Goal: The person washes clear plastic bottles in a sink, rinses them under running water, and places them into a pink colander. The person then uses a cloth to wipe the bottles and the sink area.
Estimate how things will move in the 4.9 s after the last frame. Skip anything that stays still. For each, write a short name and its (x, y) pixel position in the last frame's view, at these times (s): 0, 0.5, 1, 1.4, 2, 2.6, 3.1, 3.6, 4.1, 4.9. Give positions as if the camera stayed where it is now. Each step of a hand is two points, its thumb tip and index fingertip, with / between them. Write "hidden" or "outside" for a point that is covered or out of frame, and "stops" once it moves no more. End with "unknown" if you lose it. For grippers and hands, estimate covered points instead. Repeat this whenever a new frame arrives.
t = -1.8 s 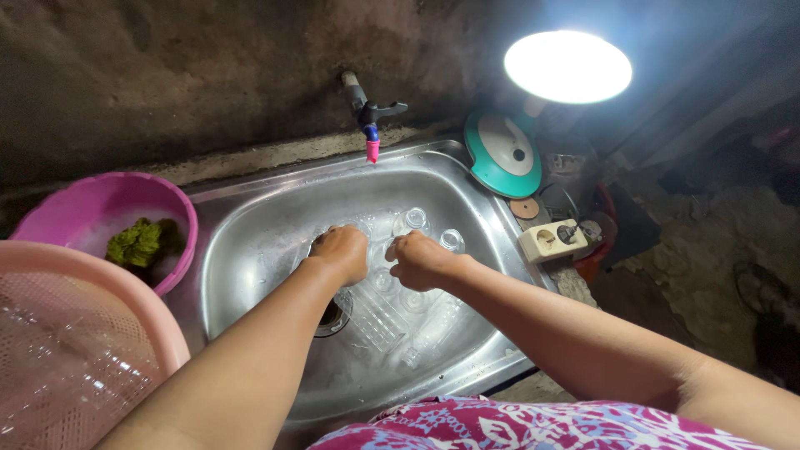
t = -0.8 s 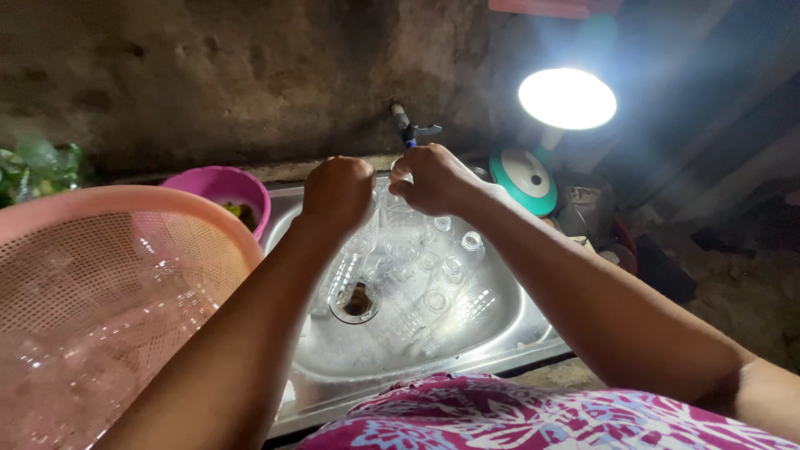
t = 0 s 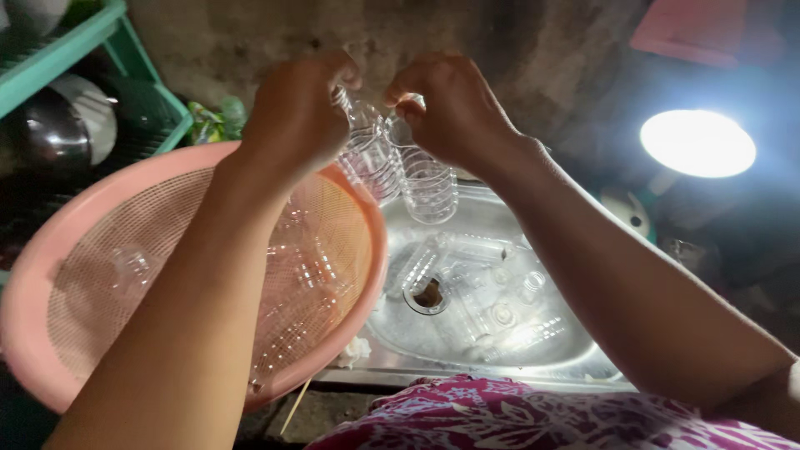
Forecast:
clear plastic bottle: (368, 153) (210, 219) (236, 237) (269, 250) (277, 224) (277, 224) (277, 224) (277, 224) (277, 224) hidden
clear plastic bottle: (424, 172) (279, 217) (286, 253) (313, 247) (318, 240) (323, 233) stops
left hand: (322, 110)/(361, 81) (193, 160)/(216, 131) (209, 185)/(222, 166) (265, 199)/(272, 194) (355, 215)/(358, 203) (392, 231)/(390, 223) (393, 235)/(391, 228) (397, 229)/(396, 225) (412, 266)/(410, 260) (445, 298)/(432, 306)
right hand: (398, 111)/(390, 103) (271, 170)/(258, 167) (287, 209)/(274, 196) (327, 204)/(315, 189) (362, 195)/(346, 169) (456, 236)/(450, 232) (465, 239)/(458, 236) (440, 256)/(441, 253) (434, 276)/(440, 253) (445, 318)/(467, 284)

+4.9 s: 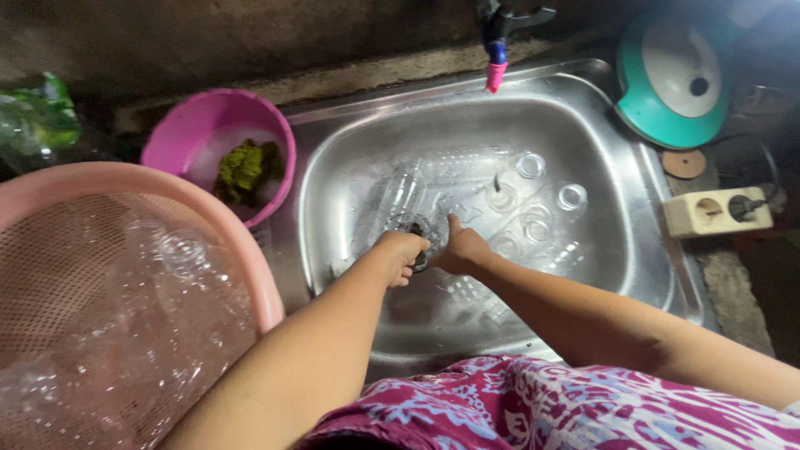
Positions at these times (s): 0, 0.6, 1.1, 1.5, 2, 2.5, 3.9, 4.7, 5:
clear plastic bottle: (415, 256) (443, 254) (350, 207) (173, 234) outside outside outside outside outside
clear plastic bottle: (450, 238) (474, 244) (310, 215) hidden hidden hidden outside outside outside
left hand: (428, 243)/(417, 250) (466, 216)/(455, 218) (411, 206)/(370, 132) (227, 248)/(170, 146) outside outside outside outside outside
right hand: (432, 264)/(457, 213) (445, 195)/(445, 199) (359, 153)/(384, 80) (143, 237)/(159, 91) outside outside (152, 440)/(102, 411) (26, 369)/outside (36, 372)/outside

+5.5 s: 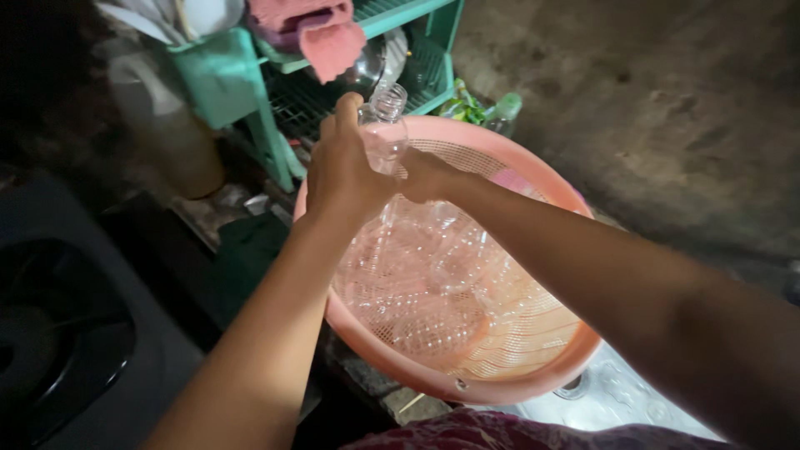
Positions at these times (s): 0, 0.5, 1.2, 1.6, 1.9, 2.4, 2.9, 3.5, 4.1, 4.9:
clear plastic bottle: (379, 148) (363, 146) (376, 166) (376, 205) (376, 205) (368, 215) (372, 231) hidden hidden hidden
clear plastic bottle: hidden hidden (513, 230) (513, 230) (513, 230) (513, 230) (513, 230) (492, 238) (501, 225) (512, 220)
left hand: (403, 175)/(353, 97) (373, 159)/(349, 88) (385, 181)/(364, 123) (382, 209)/(366, 155) (387, 211)/(368, 160) (386, 207)/(372, 158) (379, 219)/(369, 176) (459, 178)/(444, 150) (442, 230)/(443, 218) (433, 244)/(444, 236)
right hand: (390, 188)/(399, 171) (388, 192)/(385, 168) (421, 248)/(414, 222) (417, 253)/(404, 231) (400, 249)/(384, 228) (388, 249)/(389, 239) (391, 247)/(390, 237) (490, 176)/(493, 157) (498, 199)/(497, 174) (505, 207)/(500, 183)

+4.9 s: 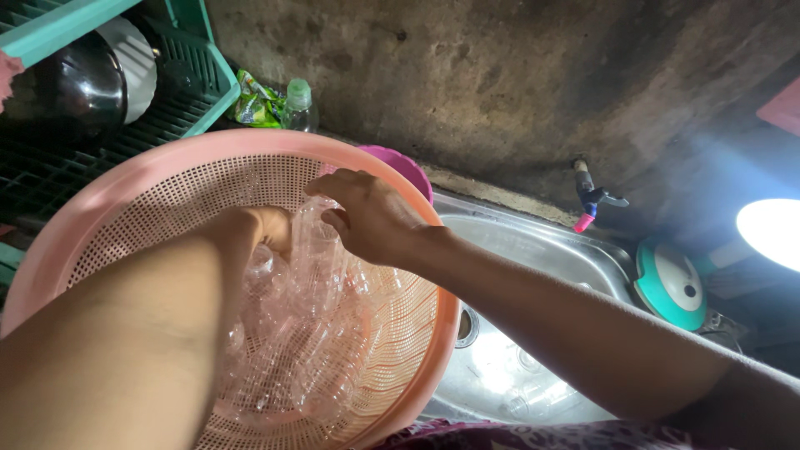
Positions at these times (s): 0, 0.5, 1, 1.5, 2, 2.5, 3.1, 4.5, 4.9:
clear plastic bottle: (328, 365) (328, 365) (328, 365) (328, 365) (328, 365) (328, 365) (328, 365) (343, 380) (330, 387)
clear plastic bottle: (315, 260) (320, 256) (321, 259) (316, 271) (298, 249) (299, 271) (299, 270) (249, 256) (249, 256)
left hand: (280, 261)/(291, 245) (273, 264)/(288, 242) (268, 244)/(277, 207) (252, 237)/(238, 181) (236, 228)/(229, 177) (260, 223)/(285, 197) (291, 258)/(276, 233) (326, 350)/(324, 301) (311, 341)/(303, 272)
right hand: (324, 217)/(308, 191) (329, 218)/(314, 196) (328, 213)/(312, 198) (322, 207)/(302, 198) (313, 183)/(292, 169) (310, 209)/(292, 203) (312, 224)/(313, 185) (338, 339)/(344, 313) (327, 355)/(338, 321)

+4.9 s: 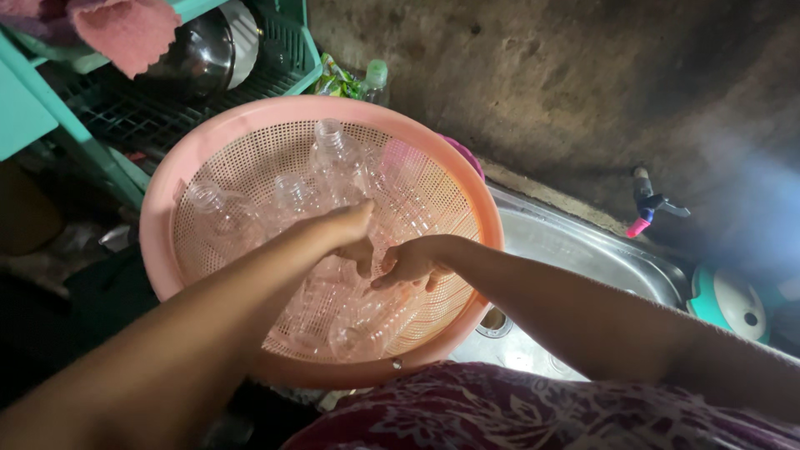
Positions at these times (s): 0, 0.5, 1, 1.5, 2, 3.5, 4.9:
clear plastic bottle: (372, 320) (349, 332) (329, 329) (327, 327) hidden hidden hidden
left hand: (363, 274)/(364, 221) (364, 268)/(348, 211) (351, 268)/(340, 241) (347, 266)/(336, 242) (347, 254)/(332, 232) (393, 169)/(347, 77) (364, 110)/(364, 83)
right hand: (374, 289)/(386, 271) (371, 302)/(374, 297) (387, 340)/(360, 297) (401, 317)/(383, 289) (406, 276)/(399, 251) (398, 203)/(444, 118) (426, 123)/(436, 76)

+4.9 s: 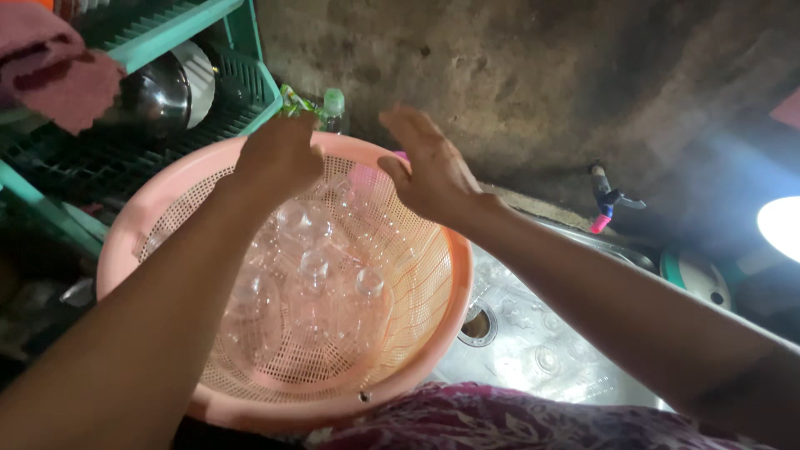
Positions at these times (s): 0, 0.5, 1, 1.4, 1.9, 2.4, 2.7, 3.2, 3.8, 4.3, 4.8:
left hand: (318, 150)/(315, 122) (325, 227)/(320, 186) (336, 220)/(328, 202) (354, 251)/(352, 229) (315, 233)/(315, 234) (322, 239)/(321, 239) (321, 240)/(321, 239) (317, 225)/(317, 222) (355, 185)/(357, 185) (385, 214)/(388, 212) (429, 170)/(416, 178)
right hand: (381, 159)/(385, 112) (358, 228)/(366, 170) (384, 273)/(381, 213) (366, 267)/(352, 201) (359, 264)/(347, 224) (364, 269)/(349, 229) (367, 269)/(353, 230) (365, 270)/(354, 229) (357, 277)/(350, 235) (361, 278)/(355, 236) (407, 247)/(405, 201)

